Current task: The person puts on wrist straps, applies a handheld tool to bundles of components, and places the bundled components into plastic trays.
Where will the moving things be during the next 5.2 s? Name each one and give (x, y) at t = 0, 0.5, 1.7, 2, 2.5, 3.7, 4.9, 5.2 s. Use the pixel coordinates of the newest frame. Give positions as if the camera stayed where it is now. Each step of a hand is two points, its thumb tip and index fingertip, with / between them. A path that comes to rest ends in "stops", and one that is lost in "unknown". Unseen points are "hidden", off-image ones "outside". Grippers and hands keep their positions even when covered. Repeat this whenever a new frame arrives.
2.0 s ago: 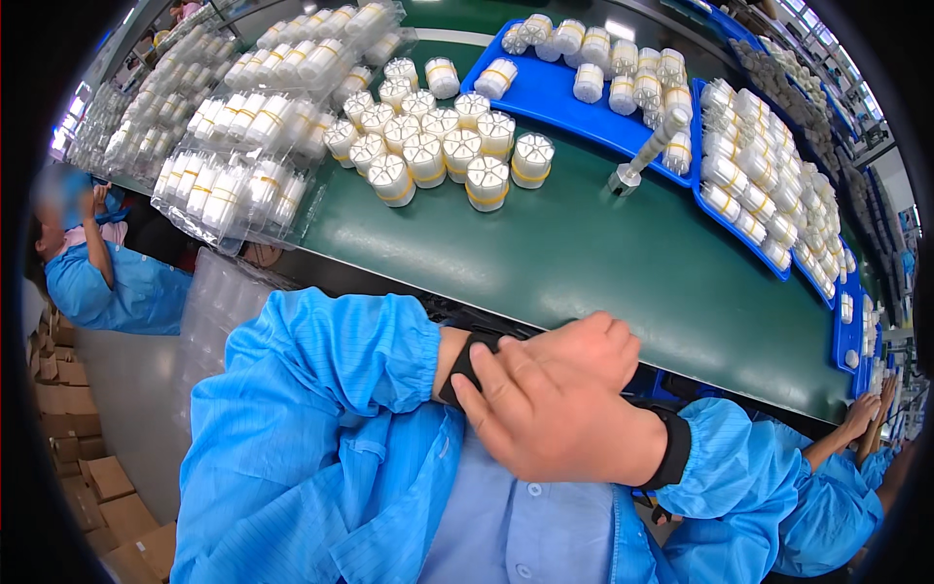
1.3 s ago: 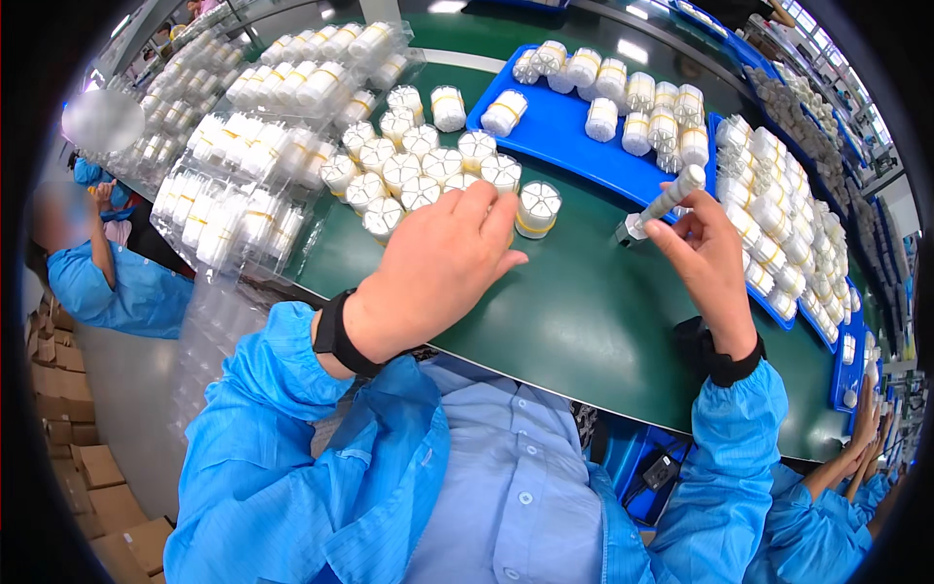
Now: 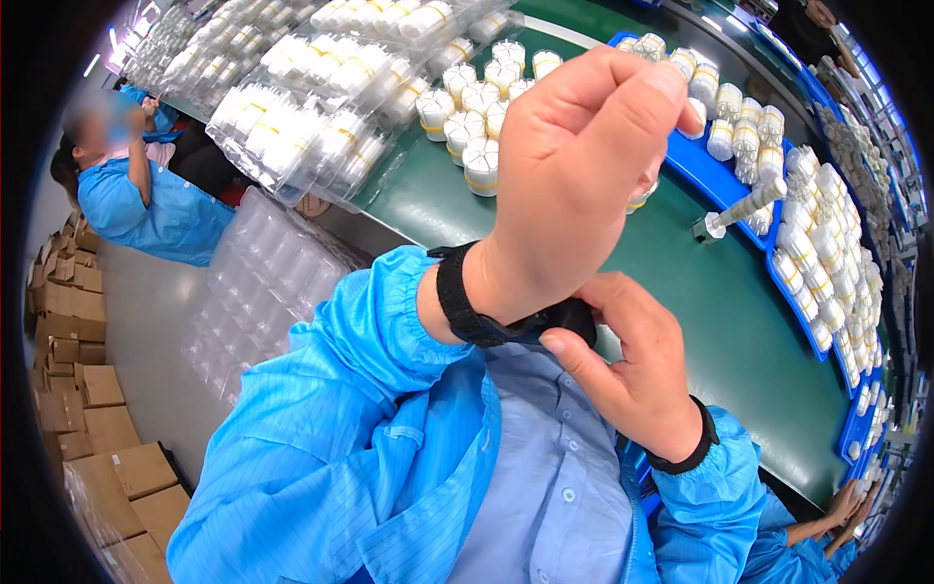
left hand: (654, 60)/(682, 116) (692, 142)/(712, 220) (652, 421)/(673, 357) (650, 427)/(675, 380) (667, 434)/(705, 422) (588, 473)/(690, 409) (670, 510)/(698, 498) (670, 533)/(685, 523)
right hand: (539, 352)/(564, 288) (516, 381)/(526, 346) (779, 227)/(735, 198) (737, 252)/(688, 256) (668, 399)/(621, 445) (479, 423)/(499, 408) (450, 393)/(462, 304) (443, 487)/(432, 411)

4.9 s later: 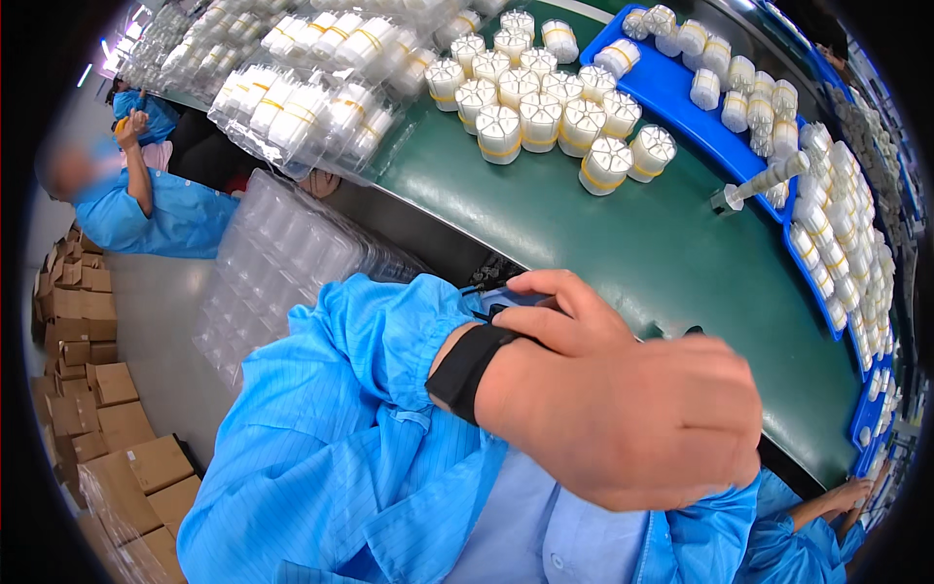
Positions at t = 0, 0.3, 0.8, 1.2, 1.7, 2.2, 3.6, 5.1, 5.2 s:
left hand: (703, 482)/(731, 469) (704, 506)/(719, 495) (618, 568)/(624, 557) (630, 525)/(632, 517) (655, 481)/(655, 473) (654, 481)/(652, 473) (691, 475)/(708, 469) (679, 502)/(661, 503) (658, 478)/(648, 471)
right hand: (475, 363)/(487, 270) (468, 463)/(457, 382) (524, 375)/(490, 334) (540, 341)/(519, 307) (545, 320)/(523, 287) (544, 316)/(522, 282) (554, 322)/(529, 274) (570, 342)/(542, 307) (569, 328)/(540, 302)

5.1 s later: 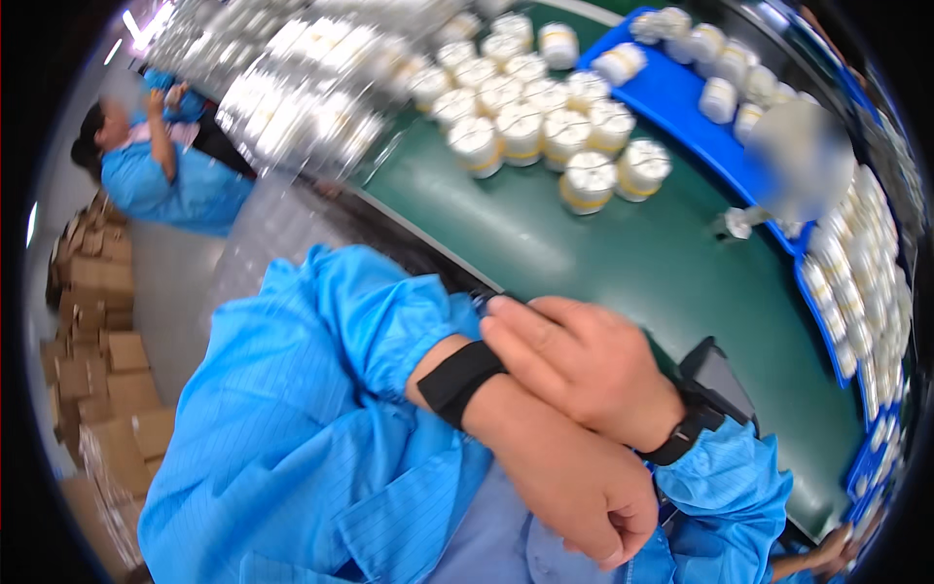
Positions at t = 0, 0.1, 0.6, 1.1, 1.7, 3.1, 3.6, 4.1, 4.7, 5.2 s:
metal hand tool with tape-wrapped handle: (759, 216) (759, 216) (759, 216) (759, 216) (759, 216) (764, 206) (750, 196) (727, 197) (723, 194) (760, 222)
bundle of white components with yellow rubber band: (588, 182) (588, 182) (588, 182) (588, 182) (588, 182) (589, 162) (593, 212) (617, 251) (622, 264) (631, 276)
left hand: (620, 553)/(605, 547) (610, 520)/(605, 510) (621, 526)/(606, 529) (611, 427)/(620, 421) (677, 429)/(700, 430) (602, 203)/(623, 158) (579, 235)/(617, 211) (588, 273)/(634, 264) (596, 291)/(649, 230) (612, 317)/(644, 255)
right hand: (529, 369)/(497, 332) (529, 355)/(495, 326) (548, 355)/(505, 319) (575, 322)/(537, 268) (516, 374)/(516, 307) (727, 208)/(747, 218) (719, 211)/(737, 212) (702, 216)/(727, 213) (700, 216)/(728, 209) (733, 209)/(742, 211)

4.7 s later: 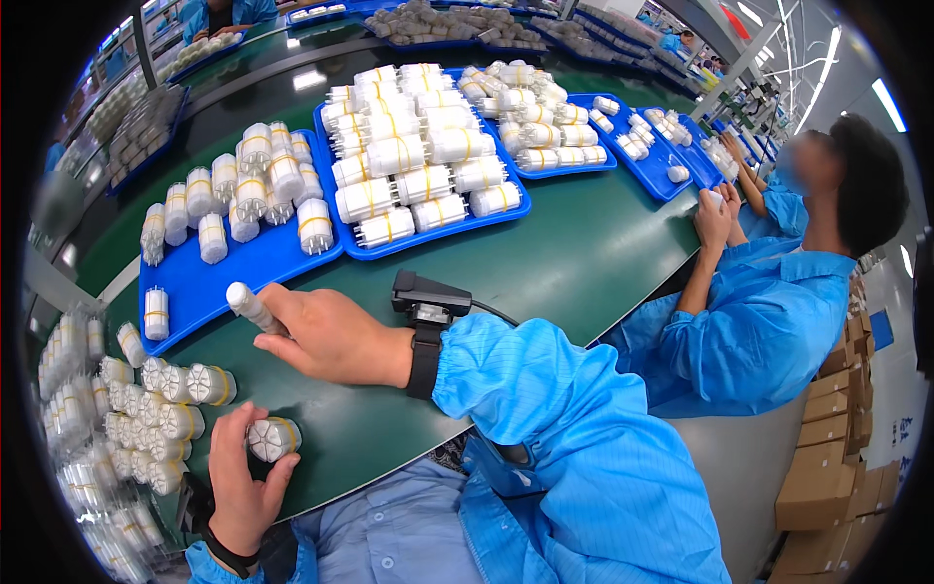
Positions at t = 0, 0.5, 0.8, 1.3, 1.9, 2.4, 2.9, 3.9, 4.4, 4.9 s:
metal hand tool with tape-wrapped handle: (257, 312) (285, 289) (252, 367) (272, 322) (263, 333) stops
left hand: (292, 461)/(251, 409) (311, 466)/(270, 420) (324, 460)/(283, 412) (323, 459)/(260, 401) (322, 488)/(294, 513) (425, 551)/(414, 541) (447, 559)/(438, 550) (461, 553)/(452, 538) (439, 551)/(433, 546) (464, 559)/(453, 556)
right hand: (264, 347)/(270, 314) (267, 315)/(280, 296) (280, 332)/(279, 320) (293, 315)/(293, 282) unknown

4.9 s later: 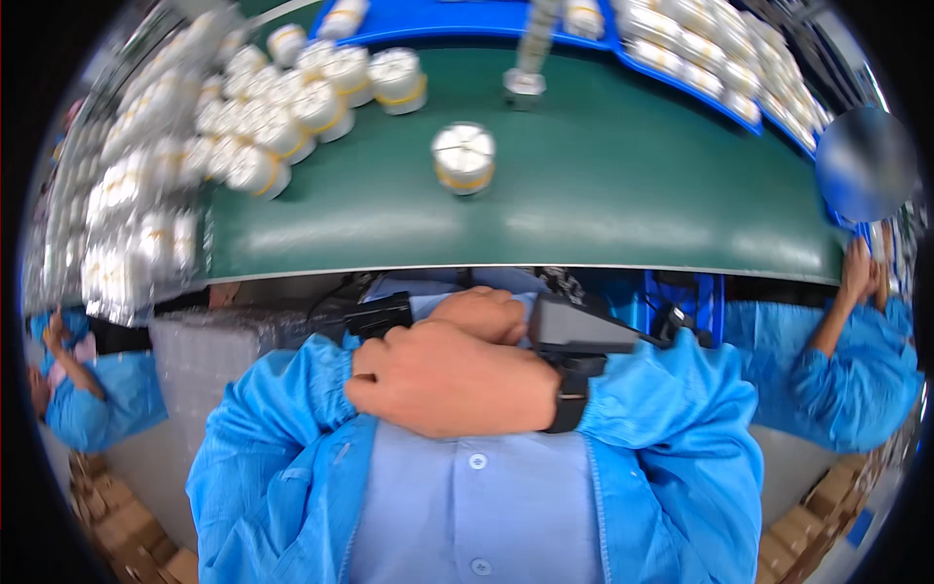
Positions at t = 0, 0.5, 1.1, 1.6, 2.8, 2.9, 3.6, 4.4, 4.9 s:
metal hand tool with tape-wrapped handle: (536, 47) (536, 47) (536, 47) (536, 47) (654, 25) (661, 27) (586, 79) (611, 61) (605, 94)
bundle of white components with yellow rubber band: (464, 158) (464, 158) (464, 158) (466, 170) (488, 164) (495, 162) (493, 143) (500, 153) (499, 157)
left hand: (543, 422)/(530, 413) (529, 412)/(515, 401) (414, 222)/(366, 138) (453, 231)/(462, 146) (481, 234)/(481, 154) (485, 231)/(485, 155) (503, 207)/(501, 124) (519, 216)/(503, 132) (522, 217)/(505, 133)
right hand: (390, 401)/(393, 389) (365, 399)/(379, 384) (629, 94)/(652, 109) (641, 75)/(637, 74) outside/(633, 17) (669, 4)/(650, 21) (545, 99)/(557, 98) (605, 73)/(609, 94) (549, 116)/(573, 119)

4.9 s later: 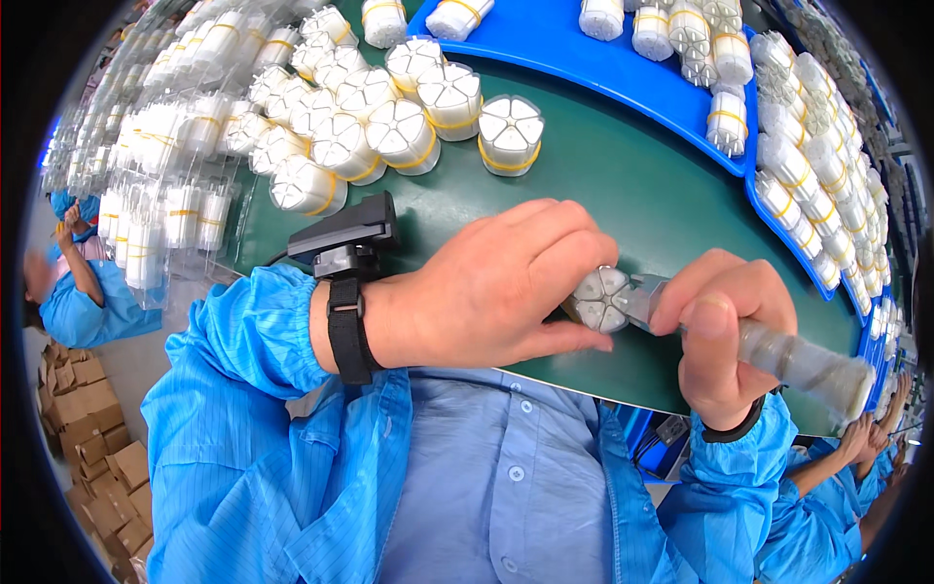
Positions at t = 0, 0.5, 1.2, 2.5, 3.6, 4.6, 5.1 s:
metal hand tool with tape-wrapped handle: (741, 340) (764, 325) (760, 322) (780, 313) (757, 318) (723, 350) (727, 340)
left hand: (589, 343)/(612, 261) (583, 324)/(639, 258) (585, 329)/(633, 260) (587, 332)/(634, 262) (586, 350)/(642, 262) (578, 350)/(607, 277) (576, 347)/(591, 276)
right hand: (674, 305)/(692, 309) (741, 290)/(730, 302) (720, 287)/(720, 304) (745, 271)/(746, 300) (701, 280)/(708, 306) (629, 303)/(663, 319) (634, 313)/(665, 324)

